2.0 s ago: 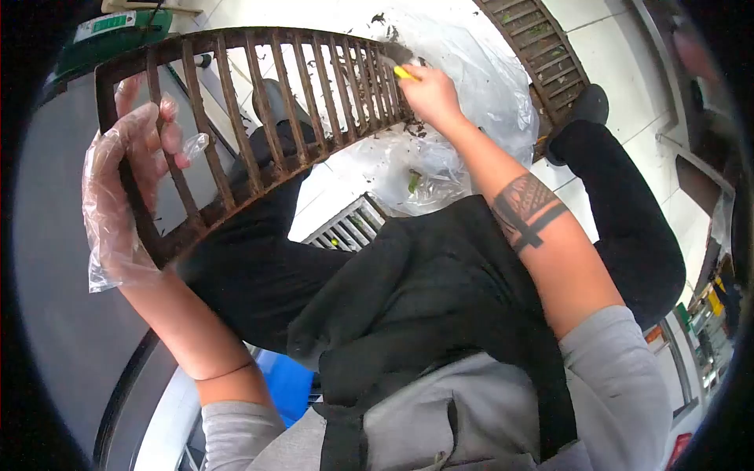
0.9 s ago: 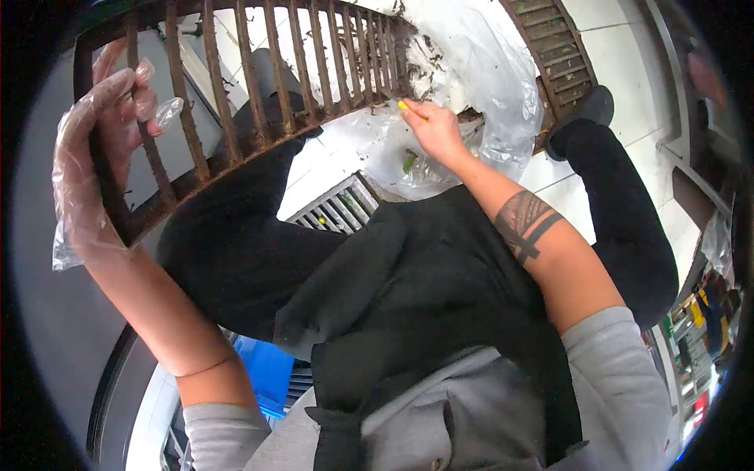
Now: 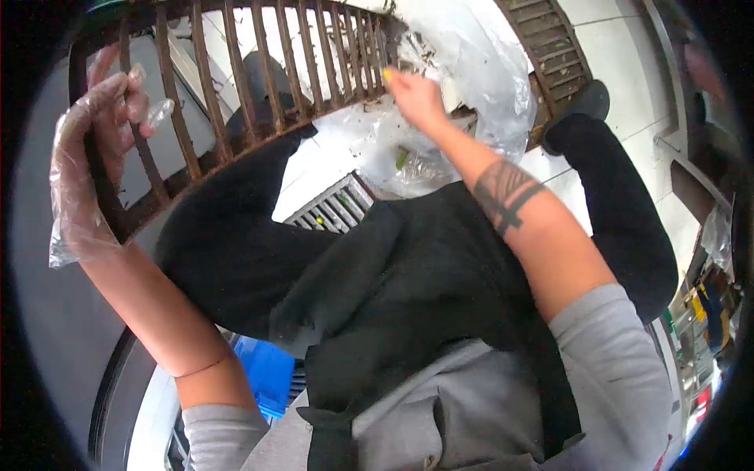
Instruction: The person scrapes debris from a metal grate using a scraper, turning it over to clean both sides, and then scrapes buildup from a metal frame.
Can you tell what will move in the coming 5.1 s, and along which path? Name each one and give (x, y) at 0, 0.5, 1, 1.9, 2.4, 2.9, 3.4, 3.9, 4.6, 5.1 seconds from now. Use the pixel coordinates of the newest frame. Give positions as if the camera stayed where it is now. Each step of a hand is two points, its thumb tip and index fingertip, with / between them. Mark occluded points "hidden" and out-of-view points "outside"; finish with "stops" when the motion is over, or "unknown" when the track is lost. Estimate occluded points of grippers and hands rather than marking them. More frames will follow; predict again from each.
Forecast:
rusty metal grate: (259, 68) (260, 65) (264, 64) (253, 75) (237, 85) (241, 81) (240, 80) (255, 71) (262, 58) (256, 62)
yellow-handled scraper: (386, 74) (384, 61) (380, 36) (393, 64) (373, 104) (363, 86) (384, 103) (417, 88) (407, 87) (413, 97)
left hand: (107, 89)/(132, 59) (105, 81)/(131, 48) (107, 82)/(131, 54) (84, 101)/(128, 68) (100, 79)/(124, 59) (95, 82)/(125, 55) (96, 78)/(129, 53) (105, 72)/(129, 51) stops
right hand: (386, 80)/(390, 71) (380, 64)/(386, 62) (377, 40)/(381, 33) (392, 70)/(394, 65) (379, 110)/(384, 101) (374, 98)/(376, 89) (392, 100)/(387, 105) (421, 91)/(419, 87) (407, 95)/(409, 84) (419, 103)/(418, 96)

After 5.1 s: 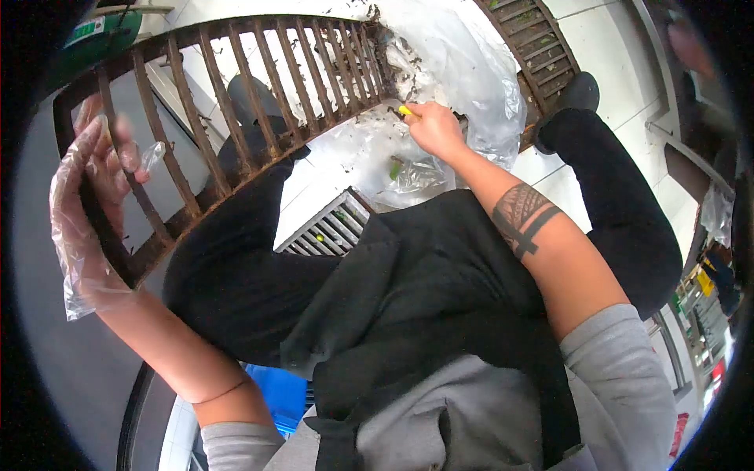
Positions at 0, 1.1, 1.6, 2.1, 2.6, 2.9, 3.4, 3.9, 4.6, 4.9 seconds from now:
yellow-handled scraper: (403, 111) (399, 104) (401, 109) (386, 87) (383, 65) (372, 37) (369, 38) (387, 67) (400, 102) (376, 66)
left hand: (94, 125)/(116, 99) (97, 135)/(119, 104) (89, 141)/(111, 111) (104, 143)/(114, 121) (100, 142)/(114, 115) (99, 136)/(115, 104) (101, 139)/(116, 106) (98, 131)/(116, 108) (88, 136)/(113, 114) (85, 141)/(111, 113)
right hand: (410, 116)/(408, 109) (399, 111)/(400, 102) (407, 114)/(405, 106) (384, 96)/(385, 91) (385, 70)/(385, 66) (373, 45)/(373, 44) (366, 37)/(365, 39) (390, 73)/(389, 64) (404, 110)/(406, 95) (379, 76)/(384, 72)

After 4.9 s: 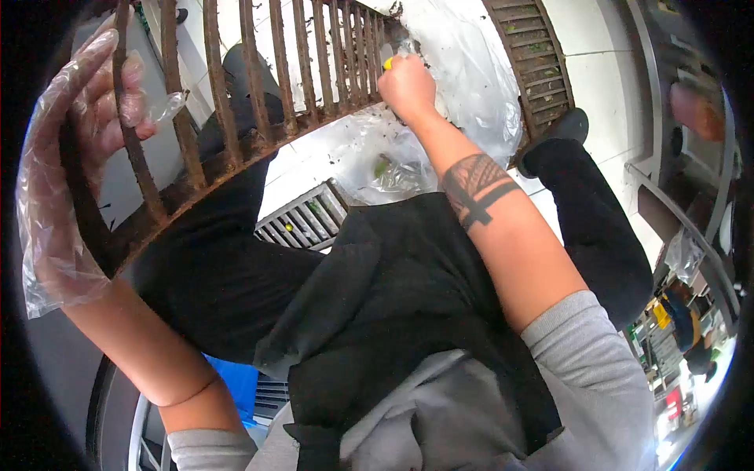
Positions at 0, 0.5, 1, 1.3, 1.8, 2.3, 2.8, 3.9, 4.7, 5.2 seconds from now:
rusty metal grate: (257, 66) (266, 67) (303, 78) (315, 66) (312, 80) (328, 67) (329, 70) (359, 71) (318, 78) (287, 129)
yellow-handled scraper: (389, 62) (401, 62) (403, 83) (410, 81) (408, 47) (421, 58) (415, 52) (411, 54) (414, 65) (434, 117)
left hand: (81, 60)/(115, 41) (88, 80)/(139, 56) (58, 97)/(148, 37) unknown
right hand: (390, 73)/(394, 70) (391, 89)/(399, 84) (407, 92)/(411, 89) (412, 92)/(417, 91) (407, 62)/(411, 60) (417, 67)/(420, 65) (415, 59)/(418, 59) (408, 39)/(405, 49) (408, 73)/(413, 77) (431, 121)/(441, 131)

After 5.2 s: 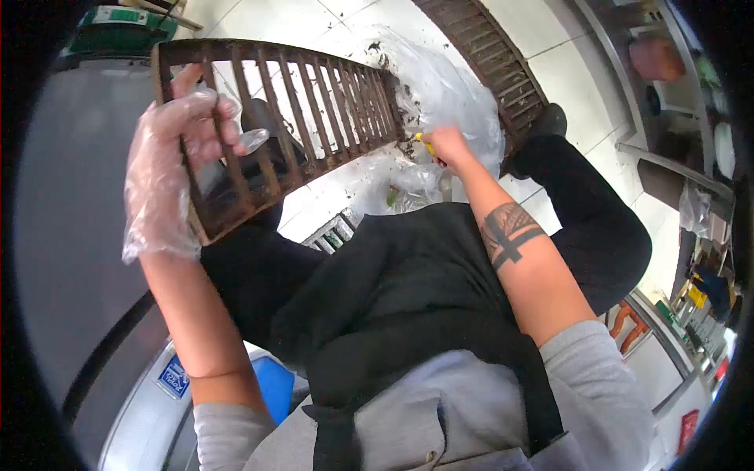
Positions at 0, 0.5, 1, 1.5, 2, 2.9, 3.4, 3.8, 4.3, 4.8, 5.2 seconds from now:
rusty metal grate: (295, 115) (414, 271) outside (487, 337) (423, 204) (313, 174) (321, 158) (294, 142) stops
yellow-handled scraper: (421, 138) (465, 127) (623, 34) (488, 129) (424, 144) (402, 124) (403, 150) (399, 151) (398, 151) (382, 111) (395, 105)
left hand: (207, 86)/(214, 69) (290, 461)/(119, 144) unknown
right hand: (419, 142)/(429, 149) (474, 142)/(474, 137) (605, 19)/outside (498, 143)/(504, 147) (431, 150)/(431, 147) (406, 130)/(406, 125) (405, 152)/(409, 156) (401, 160)/(405, 161) (400, 159)/(405, 154) (381, 119)/(384, 119) (399, 112)/(399, 110)

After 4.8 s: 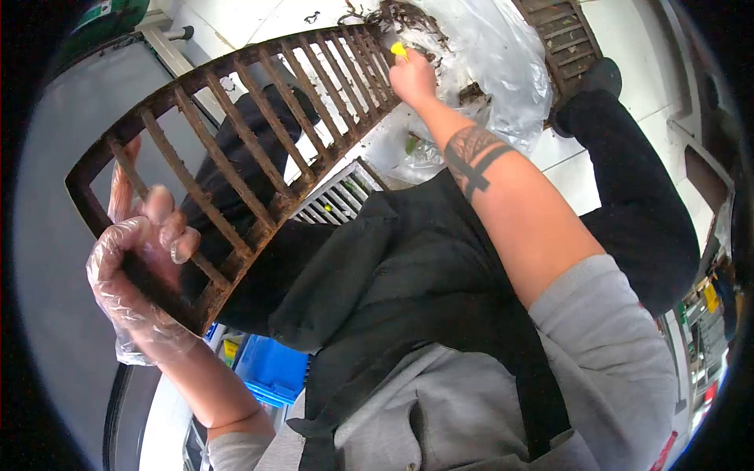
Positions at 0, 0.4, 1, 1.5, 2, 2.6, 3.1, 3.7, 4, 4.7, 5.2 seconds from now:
rusty metal grate: (257, 127) (251, 132) (245, 133) (244, 131) (240, 126) (239, 141) (258, 117) (243, 130) (236, 130) (240, 126) (236, 123)
yellow-handled scraper: (398, 48) (414, 42) (411, 76) (394, 42) (383, 30) (425, 78) (421, 80) (416, 81) (409, 77) (406, 56) (393, 32)
left hand: (131, 225)/(140, 150) (123, 217)/(139, 151) (88, 224)/(125, 159) (85, 225)/(124, 151) (93, 222)/(124, 158) (95, 226)/(126, 165) (92, 220)/(125, 155) (94, 225)/(124, 160) (94, 223)/(126, 160) (94, 218)/(126, 159) (93, 216)/(124, 155)
right hand: (397, 59)/(401, 57) (420, 50)/(421, 46) (414, 83)/(417, 82) (398, 58)/(403, 53) (386, 29)/(383, 33) (435, 84)/(438, 74) (427, 91)/(431, 83) (422, 90)/(424, 87) (421, 89)/(422, 83) (414, 68)/(421, 65) (404, 44)/(409, 39)

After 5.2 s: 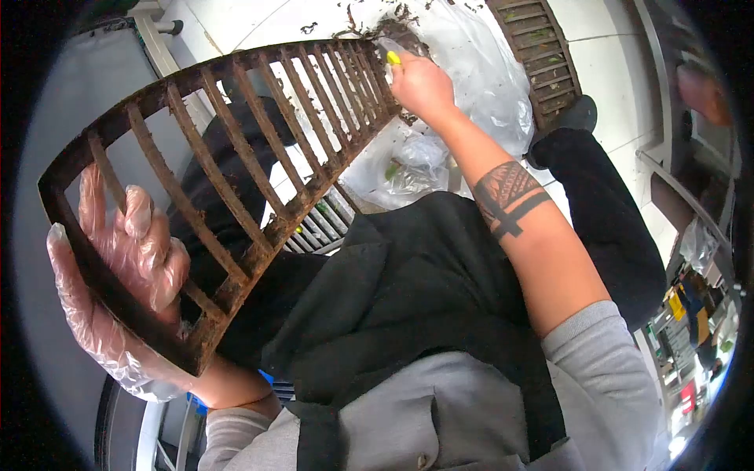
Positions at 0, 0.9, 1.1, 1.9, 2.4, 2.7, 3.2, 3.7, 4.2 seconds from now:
rusty metal grate: (247, 139) (248, 139) (244, 139) (229, 171) (308, 365) outside hidden (596, 347) (578, 317)
yellow-handled scraper: (392, 57) (400, 71) (392, 67) (403, 62) (474, 117) (531, 122) (677, 138) (693, 198) (682, 183)
left hand: (68, 234)/(108, 158) (70, 231)/(110, 160) (68, 235)/(109, 162) (57, 240)/(92, 175) (212, 439)/(97, 306) unknown
right hand: (402, 71)/(406, 66) (403, 75)/(407, 76) (393, 76)/(399, 79) (417, 62)/(407, 64) (482, 109)/(479, 135) (541, 124)/(535, 136) (684, 150)/(665, 150) (690, 219)/(682, 193) (680, 202)/(674, 179)

